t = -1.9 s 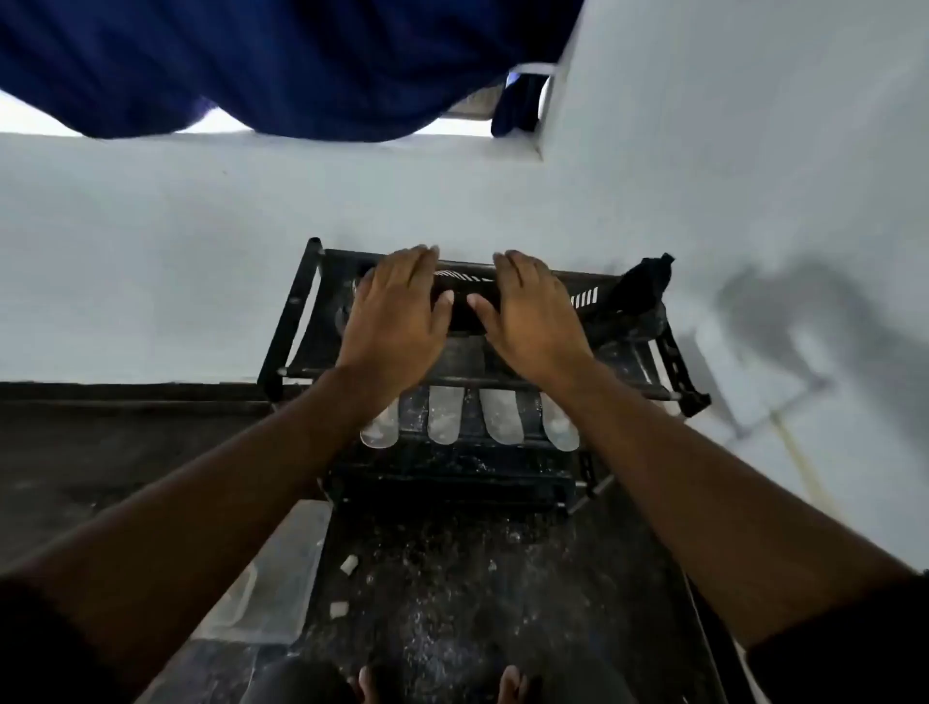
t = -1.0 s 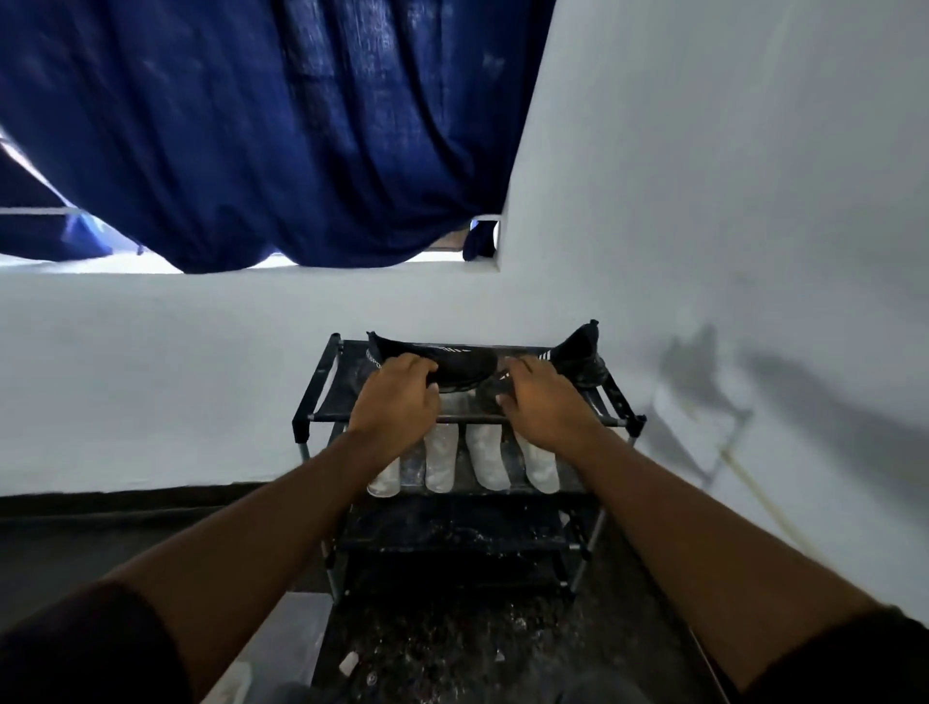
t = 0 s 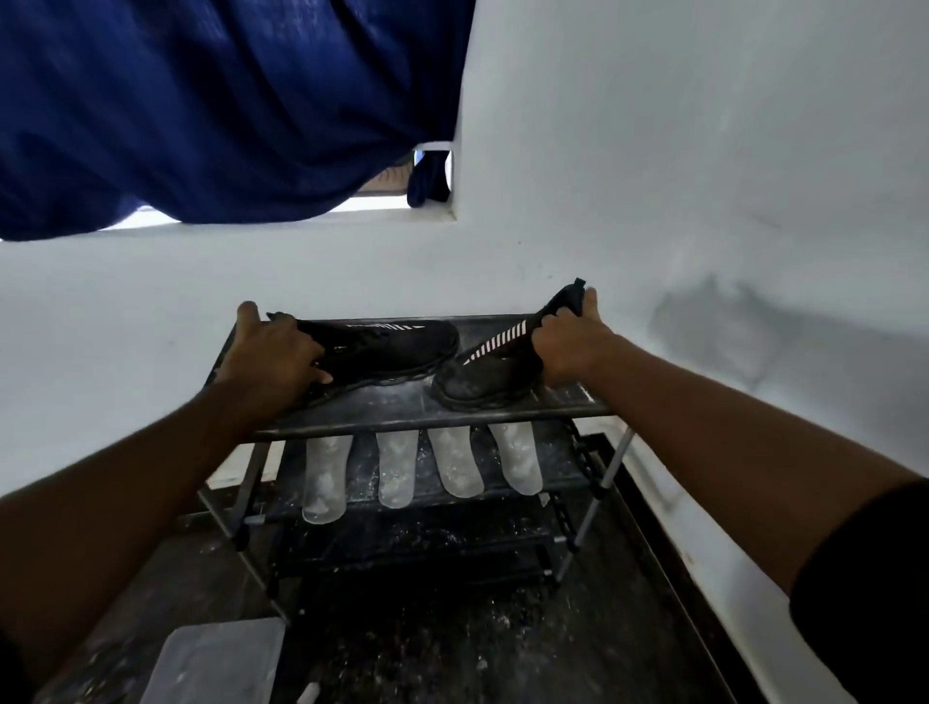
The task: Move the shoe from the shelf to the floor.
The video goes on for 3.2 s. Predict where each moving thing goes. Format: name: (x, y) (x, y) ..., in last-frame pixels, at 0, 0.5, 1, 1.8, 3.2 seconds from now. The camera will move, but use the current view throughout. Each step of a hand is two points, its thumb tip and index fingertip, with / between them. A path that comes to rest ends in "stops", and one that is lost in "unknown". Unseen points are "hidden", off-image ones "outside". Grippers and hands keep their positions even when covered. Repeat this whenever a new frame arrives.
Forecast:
black shoe with white stripes: (370, 353) (383, 323) (495, 427) (667, 587) (604, 613)
black shoe with white stripes: (508, 357) (507, 338) (676, 413) (752, 633) (656, 642)
left hand: (333, 374)/(305, 379) (394, 335)/(377, 339) (624, 438)/(602, 432) (699, 646)/(683, 639) (622, 643)/(621, 656)
right hand: (544, 365)/(546, 351) (525, 336)/(532, 324) (680, 405)/(662, 392) (749, 634)/(743, 633) (633, 638)/(630, 640)

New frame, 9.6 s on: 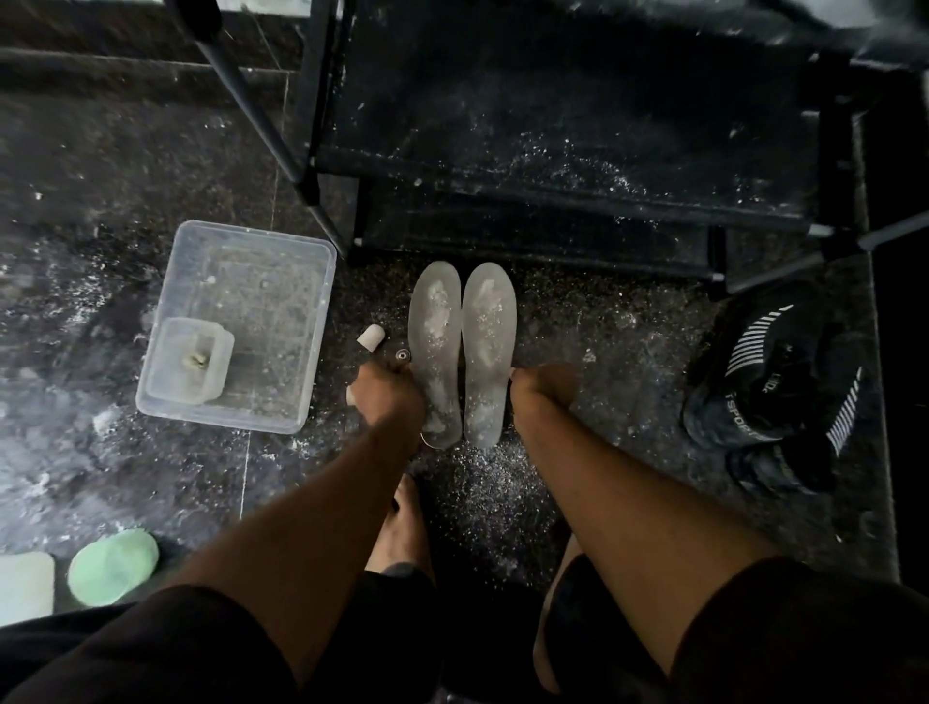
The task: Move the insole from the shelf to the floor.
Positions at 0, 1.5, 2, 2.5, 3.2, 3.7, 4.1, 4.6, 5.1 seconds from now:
dusty grey insole: hidden outside outside outside (682, 295) (566, 368) (560, 360) (550, 356) (559, 356)
dusty grey insole: hidden outside outside outside (848, 355) (652, 371) (622, 374) (604, 362) (612, 360)
left hand: (401, 371)/(404, 371) outside outside outside (608, 350)/(632, 352) (524, 392)/(534, 394) (519, 383)/(532, 380) (520, 371)/(527, 374) (528, 365)/(524, 373)
right hand: (521, 367)/(526, 369) outside outside outside outside/(918, 374) (674, 407)/(679, 393) (642, 418)/(668, 385) (634, 402)/(637, 381) (645, 376)/(645, 380)

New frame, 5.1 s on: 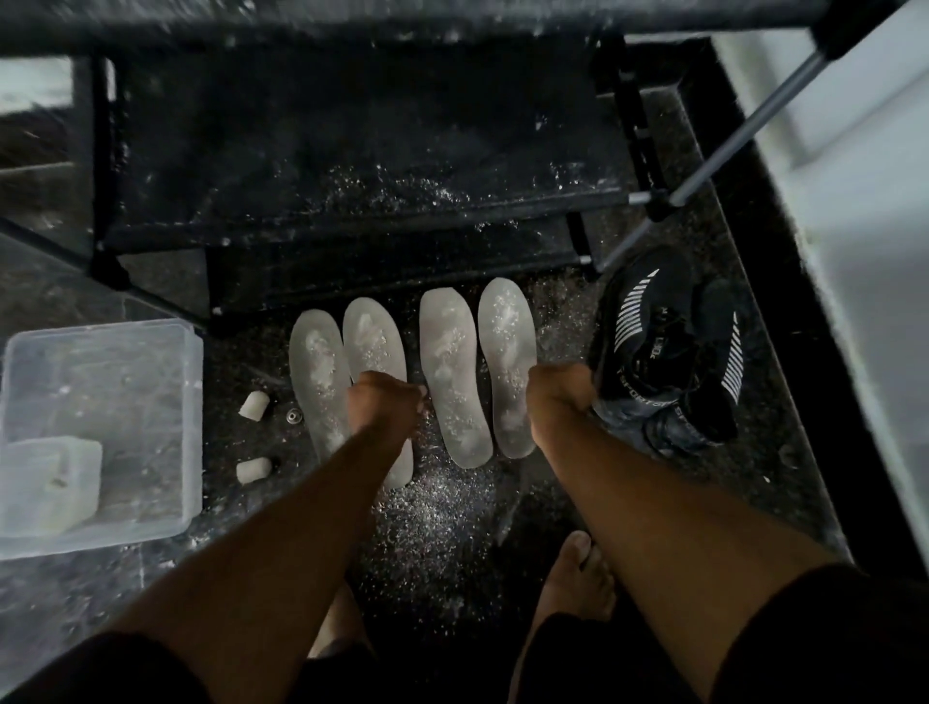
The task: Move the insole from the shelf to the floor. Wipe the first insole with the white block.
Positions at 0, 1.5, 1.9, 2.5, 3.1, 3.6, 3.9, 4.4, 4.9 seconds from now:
dusty grey insole: (322, 389) (322, 389) (322, 389) (322, 389) (322, 389) (322, 389) (322, 389) (329, 409) (317, 406)
left hand: (422, 393)/(417, 403) (82, 484)/(94, 483) (21, 499)/(28, 507) outside (64, 449)/(99, 449) (283, 424)/(274, 407) (281, 406)/(283, 410) (287, 405)/(301, 413) (288, 396)/(287, 402)
right hand: (538, 375)/(544, 377) (188, 410)/(159, 426) (64, 468)/(70, 475) (12, 484)/(13, 473) (78, 425)/(81, 425) (355, 395)/(366, 411) (351, 402)/(353, 408) (345, 401)/(363, 392) (345, 398)/(349, 402)

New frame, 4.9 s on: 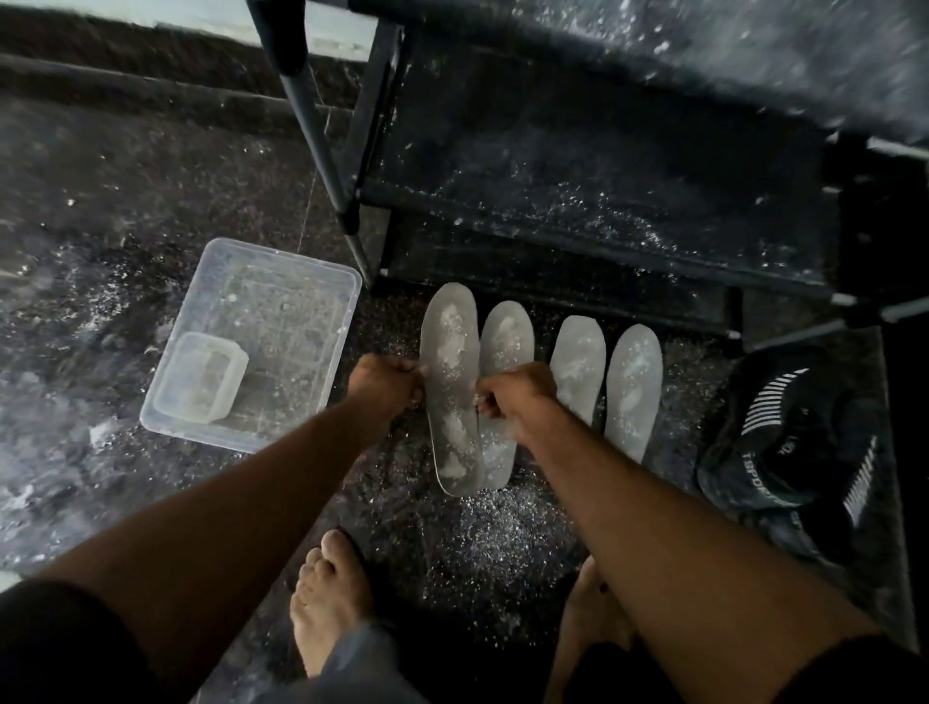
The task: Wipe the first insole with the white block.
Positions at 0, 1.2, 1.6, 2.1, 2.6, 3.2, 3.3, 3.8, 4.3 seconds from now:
dusty grey insole: (451, 389) (624, 325) (637, 331) (676, 259) (746, 140) (635, 73) (654, 55) outside (627, 28)
small white block: hidden (694, 332) (749, 339) (821, 277) (874, 197) (839, 213) (746, 273) (674, 410) hidden
left hand: (427, 371)/(426, 376) (535, 269)/(600, 282) (540, 253)/(567, 246) (570, 138)/(601, 158) outside/(774, 150) outside/(662, 87) outside/(697, 76) outside/(737, 84) unknown
right hand: (481, 391)/(484, 396) (667, 329)/(670, 328) (717, 322)/(725, 326) (816, 244)/(807, 249) (920, 130)/(854, 145) unknown

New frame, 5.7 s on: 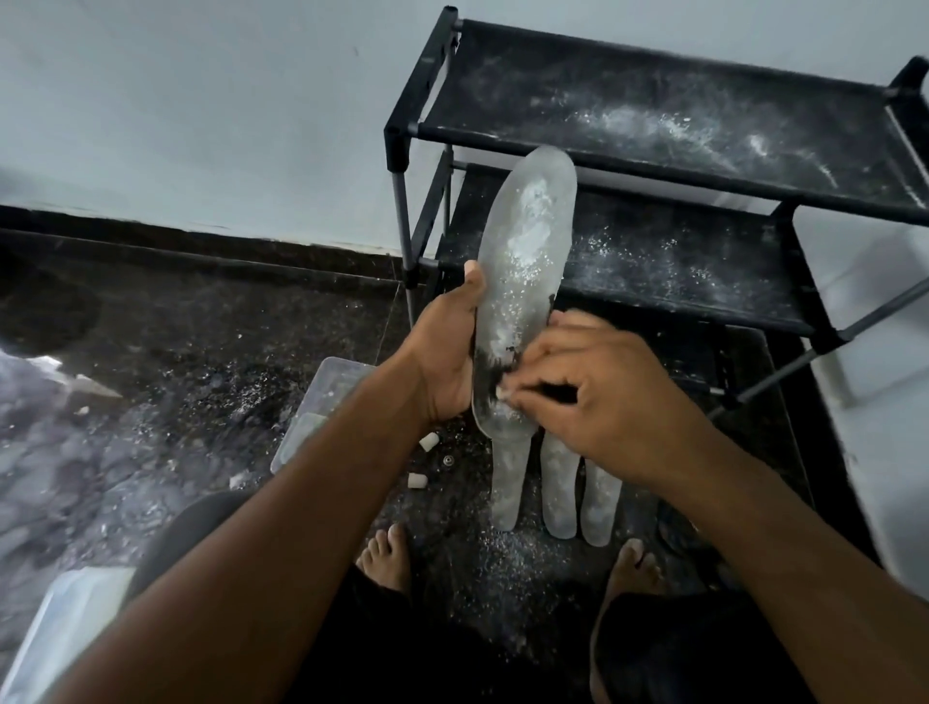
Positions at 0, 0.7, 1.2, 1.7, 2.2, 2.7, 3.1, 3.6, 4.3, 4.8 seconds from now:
small white block: (502, 392) (499, 400) (497, 379) (493, 396) (508, 381) (496, 429) (489, 390) (488, 433) (513, 425) (501, 428)
right hand: (502, 401)/(495, 388) (494, 413)/(490, 403) (500, 390)/(494, 374) (488, 406)/(485, 393) (509, 391)/(503, 378) (496, 432)/(492, 425) (492, 402)/(489, 387) (489, 435)/(481, 434) (512, 425)/(506, 425) (497, 436)/(492, 432)

